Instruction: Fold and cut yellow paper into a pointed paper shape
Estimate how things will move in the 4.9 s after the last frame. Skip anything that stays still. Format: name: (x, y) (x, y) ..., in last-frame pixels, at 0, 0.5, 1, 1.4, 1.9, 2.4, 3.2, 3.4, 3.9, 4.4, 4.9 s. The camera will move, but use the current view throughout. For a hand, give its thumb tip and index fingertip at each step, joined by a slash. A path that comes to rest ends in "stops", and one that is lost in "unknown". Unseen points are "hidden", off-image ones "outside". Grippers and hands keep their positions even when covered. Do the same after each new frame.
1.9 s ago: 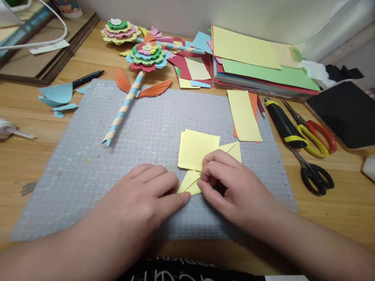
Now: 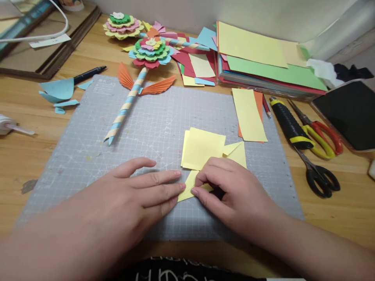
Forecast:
left hand: (163, 212)/(186, 205) (170, 215)/(179, 216) (168, 217)/(182, 211) (166, 214)/(187, 204) (165, 224)/(191, 206) (166, 223)/(185, 202) (161, 222)/(184, 205) (164, 222)/(174, 218) (162, 219)/(173, 213) (164, 220)/(174, 214) (163, 222)/(186, 201)
right hand: (196, 186)/(199, 193) (196, 186)/(200, 192) (197, 185)/(200, 193) (197, 185)/(200, 193) (197, 185)/(200, 194) (196, 185)/(200, 194) (196, 191)/(199, 198) (196, 197)/(199, 205) (197, 188)/(202, 196) (195, 186)/(199, 193) (196, 185)/(199, 192)

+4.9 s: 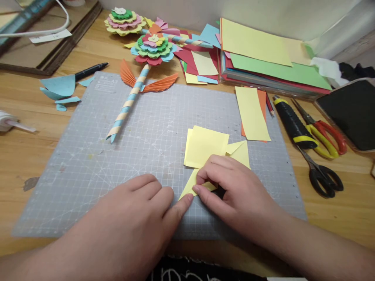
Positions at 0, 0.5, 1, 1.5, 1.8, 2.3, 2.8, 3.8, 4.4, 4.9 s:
left hand: (166, 221)/(189, 200) (169, 224)/(187, 202) (174, 220)/(190, 199) (174, 223)/(178, 222) (169, 220)/(177, 213) (174, 221)/(190, 207) (167, 224)/(186, 207) (168, 221)/(189, 206) (163, 221)/(191, 198) (194, 218)/(193, 207)
right hand: (199, 184)/(202, 190) (200, 185)/(203, 192) (198, 183)/(202, 190) (198, 183)/(201, 190) (199, 184)/(202, 191) (199, 183)/(203, 192) (199, 183)/(203, 191) (199, 184)/(203, 192) (212, 177)/(215, 189) (216, 179)/(218, 188)

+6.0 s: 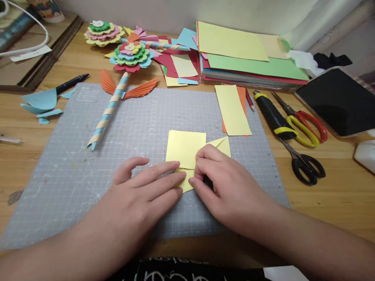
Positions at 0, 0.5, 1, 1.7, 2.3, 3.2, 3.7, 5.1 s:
folded yellow paper shape: (187, 159) (187, 159) (189, 158) (188, 159) (188, 159) (188, 160) (187, 157) (153, 155)
left hand: (169, 195)/(187, 195) (166, 193)/(188, 186) (173, 200)/(187, 189) (171, 193)/(187, 189) (170, 194)/(188, 189) (165, 188)/(185, 190) (169, 191)/(189, 190) (164, 193)/(157, 205)
right hand: (194, 175)/(199, 184) (193, 174)/(197, 184) (199, 198)/(198, 202) (203, 206)/(187, 192) (216, 198)/(200, 194) (172, 233)/(163, 204) (224, 147)/(209, 144) (203, 195)/(180, 188)

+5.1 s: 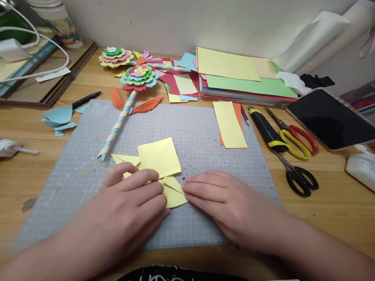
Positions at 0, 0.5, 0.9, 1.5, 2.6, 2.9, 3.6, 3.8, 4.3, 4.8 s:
left hand: (167, 203)/(161, 214) (171, 201)/(169, 206) (172, 202)/(170, 203) (168, 190)/(169, 196) (171, 189)/(168, 195) stops
right hand: (203, 205)/(182, 198) (213, 204)/(185, 200) (214, 206)/(184, 200) (212, 205)/(184, 202) (203, 223)/(187, 205) (202, 222)/(188, 209) (205, 219)/(192, 206) (203, 219)/(190, 202) (196, 226)/(184, 209) (195, 216)/(185, 202)

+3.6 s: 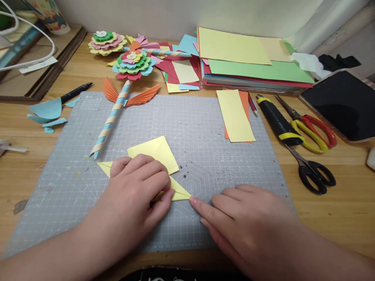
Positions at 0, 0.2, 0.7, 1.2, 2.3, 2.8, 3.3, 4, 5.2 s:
left hand: (171, 186)/(166, 196) (171, 186)/(166, 197) (170, 186)/(165, 196) (170, 186)/(165, 197) (165, 185)/(162, 192) (164, 184)/(162, 193) (164, 183)/(163, 191) (167, 182)/(162, 192) (159, 182)/(159, 187)
right hand: (209, 220)/(194, 205) (207, 220)/(192, 201) (198, 229)/(185, 210) (198, 218)/(187, 202) (193, 219)/(191, 225) (194, 217)/(193, 225) (191, 216)/(182, 216) (201, 216)/(191, 207) (183, 213)/(174, 210)

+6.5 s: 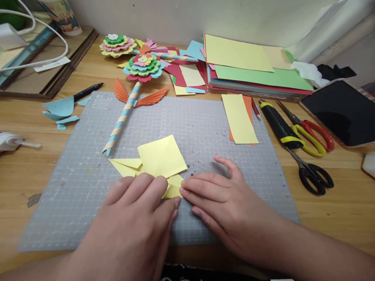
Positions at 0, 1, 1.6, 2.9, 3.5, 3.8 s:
left hand: (168, 209)/(174, 216) (158, 192)/(172, 184) (153, 197)/(169, 193) (163, 192)/(172, 191) (161, 189)/(167, 193) (153, 175)/(166, 175)
right hand: (192, 205)/(181, 200) (190, 211)/(180, 197) (177, 220)/(173, 205) (182, 218)/(175, 203) (175, 217)/(162, 202) (175, 216)/(162, 204)

